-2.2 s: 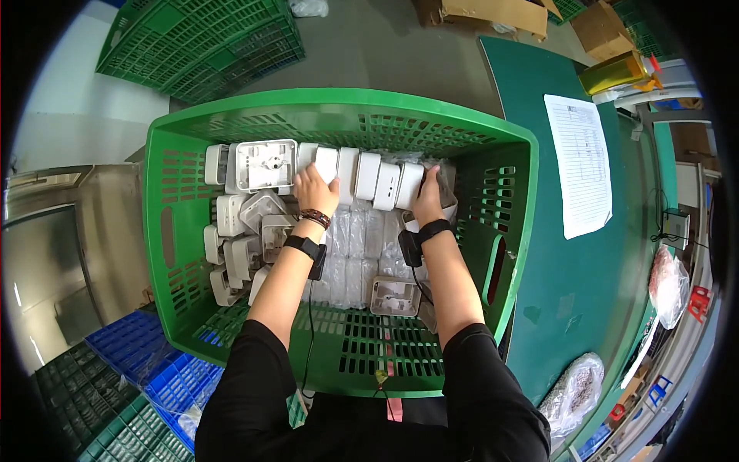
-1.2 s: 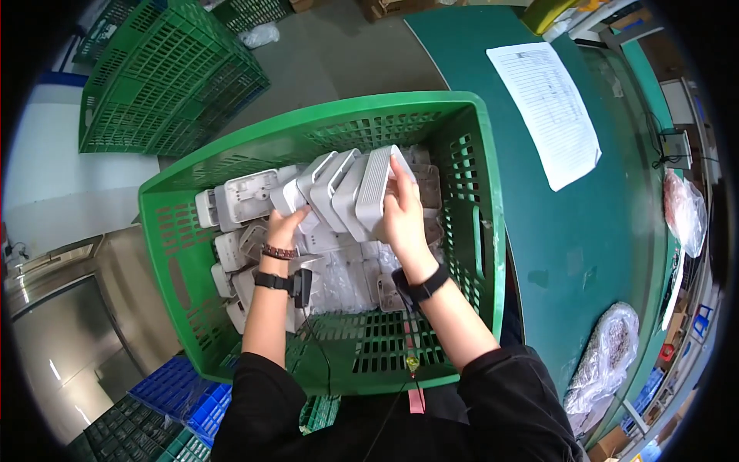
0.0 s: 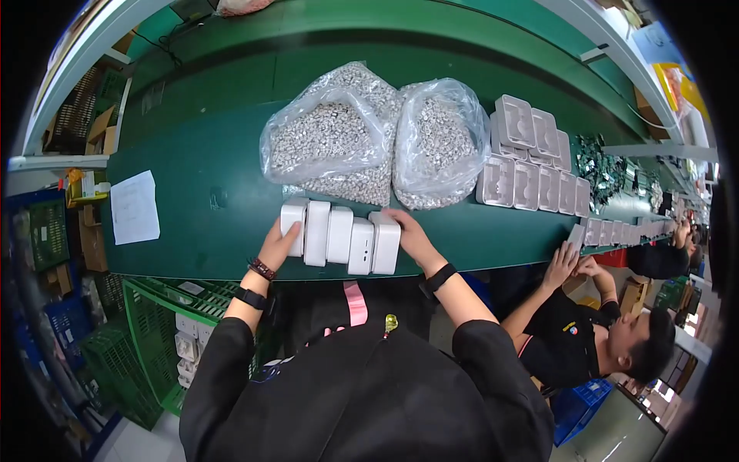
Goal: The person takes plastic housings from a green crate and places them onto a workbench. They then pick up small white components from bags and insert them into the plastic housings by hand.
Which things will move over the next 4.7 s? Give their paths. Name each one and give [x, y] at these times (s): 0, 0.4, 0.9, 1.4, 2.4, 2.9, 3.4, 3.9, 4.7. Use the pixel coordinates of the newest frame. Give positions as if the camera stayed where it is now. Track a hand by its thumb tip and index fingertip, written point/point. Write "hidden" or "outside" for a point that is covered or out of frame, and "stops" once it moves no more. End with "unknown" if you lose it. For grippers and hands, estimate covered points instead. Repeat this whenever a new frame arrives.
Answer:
white plastic housing: [293, 226] [272, 209] [230, 228] [224, 225] [224, 225] [224, 225] [224, 225] [225, 220] [266, 221]
white plastic housing: [316, 232] [317, 231] [317, 231] [317, 231] [281, 239] [267, 228] [266, 231] [266, 231] [310, 235]
white plastic housing: [339, 234] [339, 232] [339, 232] [339, 232] [348, 229] [353, 227] [349, 230] [362, 236] [369, 229]
white plastic housing: [361, 246] [361, 245] [361, 245] [370, 245] [405, 236] [405, 236] [405, 236] [405, 236] [399, 230]
white plastic housing: [385, 243] [412, 243] [460, 224] [456, 229] [456, 229] [456, 229] [456, 229] [458, 228] [441, 222]
left hand: [298, 221]/[297, 213] [286, 245]/[282, 226] [237, 253]/[244, 239] [301, 243]/[290, 209] [293, 231]/[304, 217] [290, 252]/[293, 251] [328, 250]/[321, 224] [244, 220]/[224, 207] [299, 231]/[275, 215]
right hand: [389, 223]/[385, 206] [422, 243]/[412, 228] [448, 250]/[436, 236] [366, 244]/[385, 216] [364, 231]/[344, 219] [367, 210]/[376, 194] [352, 270]/[353, 273] [431, 235]/[453, 221] [434, 235]/[448, 218]

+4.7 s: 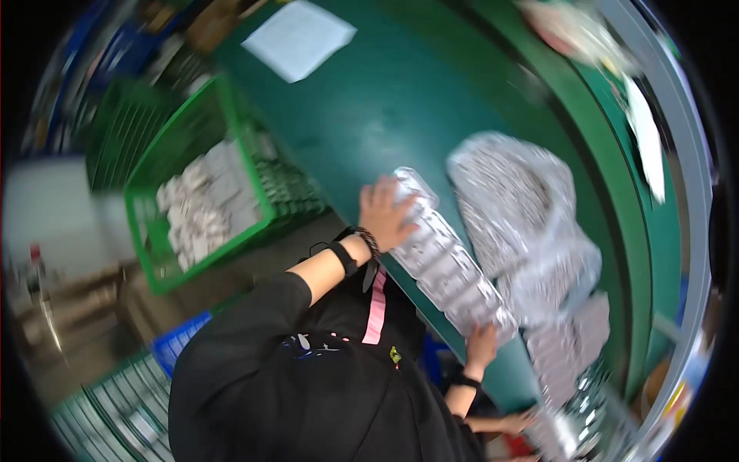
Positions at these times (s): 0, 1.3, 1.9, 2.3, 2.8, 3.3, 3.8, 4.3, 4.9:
white plastic housing: [412, 194] [399, 206] stops
white plastic housing: hidden [202, 182] [183, 186] [185, 199] [122, 157] [357, 144] [373, 166] stops
white plastic housing: hidden [222, 167] [226, 199] [235, 212] [189, 172] [408, 349] [445, 255] [359, 169] [333, 141]
white plastic housing: hidden [218, 200] hidden hidden hidden [433, 306] [472, 229] [403, 161] [469, 231]
left hand: [415, 224]/[415, 194] [209, 189]/[206, 185] [187, 197]/[183, 196] [182, 211]/[182, 210] [128, 176]/[124, 170] [333, 153]/[338, 154] [345, 195]/[371, 179] [336, 156]/[357, 123] [314, 157]/[305, 126]
right hand: [474, 325]/[492, 324] [223, 180]/[238, 169] [226, 198]/[239, 192] [224, 207]/[237, 207] [191, 181]/[203, 174] [402, 379]/[431, 353] [431, 289]/[464, 281] [375, 202]/[388, 183] [435, 249]/[442, 237]

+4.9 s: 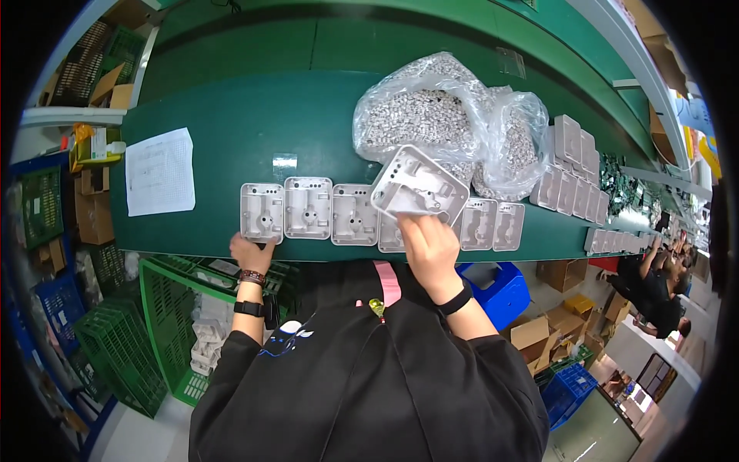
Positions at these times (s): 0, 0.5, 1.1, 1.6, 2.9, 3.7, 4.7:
white plastic housing: [419, 189] [317, 129] [337, 102] [341, 108] stops
white plastic housing: hidden hidden hidden hidden [234, 342] [196, 377] [292, 116]
white plastic housing: [236, 275] [236, 275] [236, 275] [236, 275] [238, 264] [191, 343] [359, 150]
white plastic housing: [207, 274] [207, 274] [207, 274] [207, 274] [219, 262] [172, 331] [418, 129]
left hand: [263, 237]/[234, 225] [299, 123]/[284, 108] [329, 134]/[305, 106] [252, 411]/[245, 414] [233, 353]/[229, 353] [199, 385]/[198, 387] [354, 162]/[333, 134]
right hand: [409, 228]/[405, 217] [397, 212]/[396, 199] outside [323, 456]/[316, 457] [240, 272]/[237, 272] [206, 346]/[203, 342] [398, 197]/[389, 184]

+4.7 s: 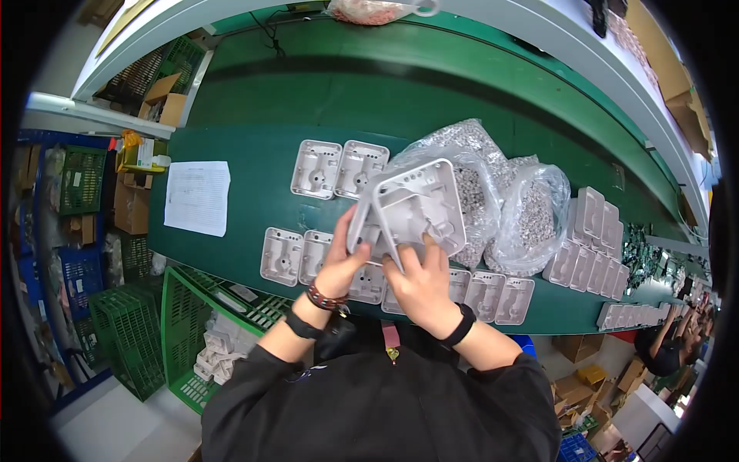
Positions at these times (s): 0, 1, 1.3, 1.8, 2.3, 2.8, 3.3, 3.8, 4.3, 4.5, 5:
white plastic housing: [369, 222] [281, 167] stops
white plastic housing: [421, 211] [332, 198] [230, 166] [247, 163] stops
white plastic housing: [288, 318] [288, 318] [288, 318] [288, 318] [288, 318] [294, 325] [196, 314] [261, 232] [241, 257] [254, 246] [249, 250]
white plastic housing: hidden hidden hidden hidden [263, 364] [263, 364] [263, 364] [263, 364] [274, 358] [278, 355] [170, 314]
left hand: [361, 233]/[349, 202] [318, 189]/[314, 175] [224, 165]/[214, 160] [202, 227]/[183, 219] [283, 308]/[276, 308] [303, 324]/[297, 314] [224, 327]/[209, 319] [292, 249]/[282, 225] [251, 347]/[249, 351] [289, 347]/[282, 351] [195, 313]/[178, 313]
right hand: [396, 271]/[388, 259] [326, 251]/[319, 228] [321, 281]/[310, 260] [343, 292]/[334, 280] [280, 342]/[270, 342] [264, 328]/[260, 329] [260, 317]/[252, 307] [301, 318]/[299, 312] [248, 267]/[231, 255] [262, 260]/[244, 247] [305, 303]/[295, 287]

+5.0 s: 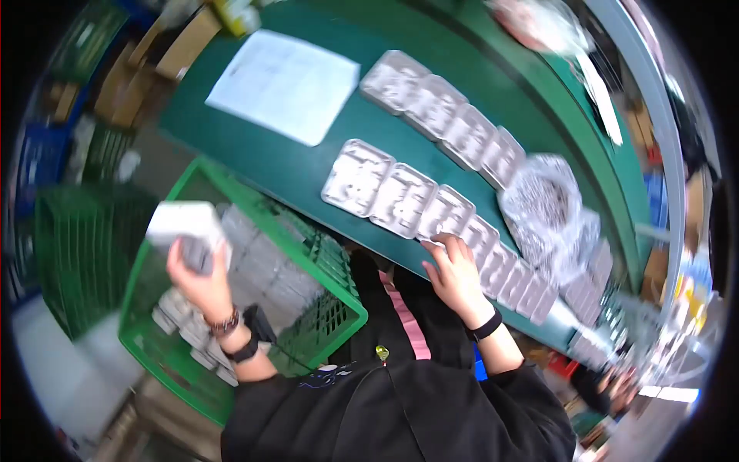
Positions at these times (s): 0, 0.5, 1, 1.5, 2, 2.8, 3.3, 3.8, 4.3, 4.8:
white plastic housing: [188, 234] [302, 141] [318, 148] stops
handful of small white components: hidden hidden hidden hidden hidden [559, 291] [564, 294] [544, 323] [530, 319] [531, 318]
left hand: [226, 242]/[193, 236] [320, 146]/[308, 130] [533, 202]/[536, 194] [534, 193]/[530, 181] [550, 172]/[532, 167] [567, 263]/[566, 276] [569, 277]/[569, 286] [552, 327]/[545, 324] [535, 322]/[533, 316] [527, 315]/[528, 306]
right hand: [429, 262]/[429, 240] [494, 336]/[503, 328] [533, 312]/[539, 301] [546, 317]/[548, 308] [548, 302]/[552, 292] [567, 304]/[575, 296] [573, 312]/[576, 309] [552, 326]/[555, 323] [542, 293]/[546, 291] [537, 298]/[539, 295]

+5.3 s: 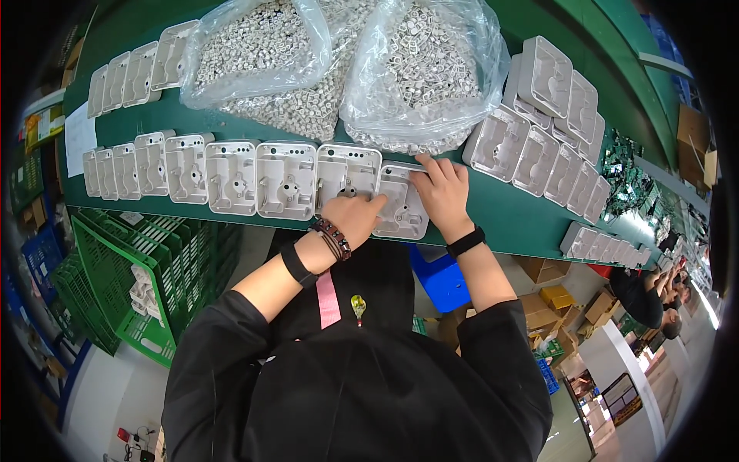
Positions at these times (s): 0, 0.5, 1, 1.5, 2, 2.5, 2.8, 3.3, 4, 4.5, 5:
handful of small white components: [365, 226] [363, 224] [340, 224] [339, 228] [318, 224] [235, 223] [246, 223] [270, 232] [305, 247] [226, 242] hidden
small white component: hidden hidden [346, 215] [364, 207] [338, 228] hidden hidden hidden hidden hidden hidden
small white component: hidden hidden hidden hidden hidden hidden hidden hidden [328, 241] [242, 241] hidden
left hand: [378, 217]/[378, 203] [374, 202]/[380, 199] [344, 183]/[366, 199] [346, 195]/[358, 214] [339, 232]/[337, 221] [253, 203]/[254, 203] [235, 195]/[248, 199] [302, 199]/[313, 213] [330, 255]/[322, 250] [244, 253]/[239, 242] [184, 198]/[191, 205]
right hand: [417, 180]/[418, 177] [388, 215]/[392, 200] [350, 223]/[357, 215] [372, 215]/[378, 212] [349, 236]/[348, 227] [370, 158]/[373, 156] [370, 168]/[361, 156] [307, 246]/[310, 232] [333, 245]/[338, 237] [252, 238]/[254, 233] [314, 153]/[317, 151]

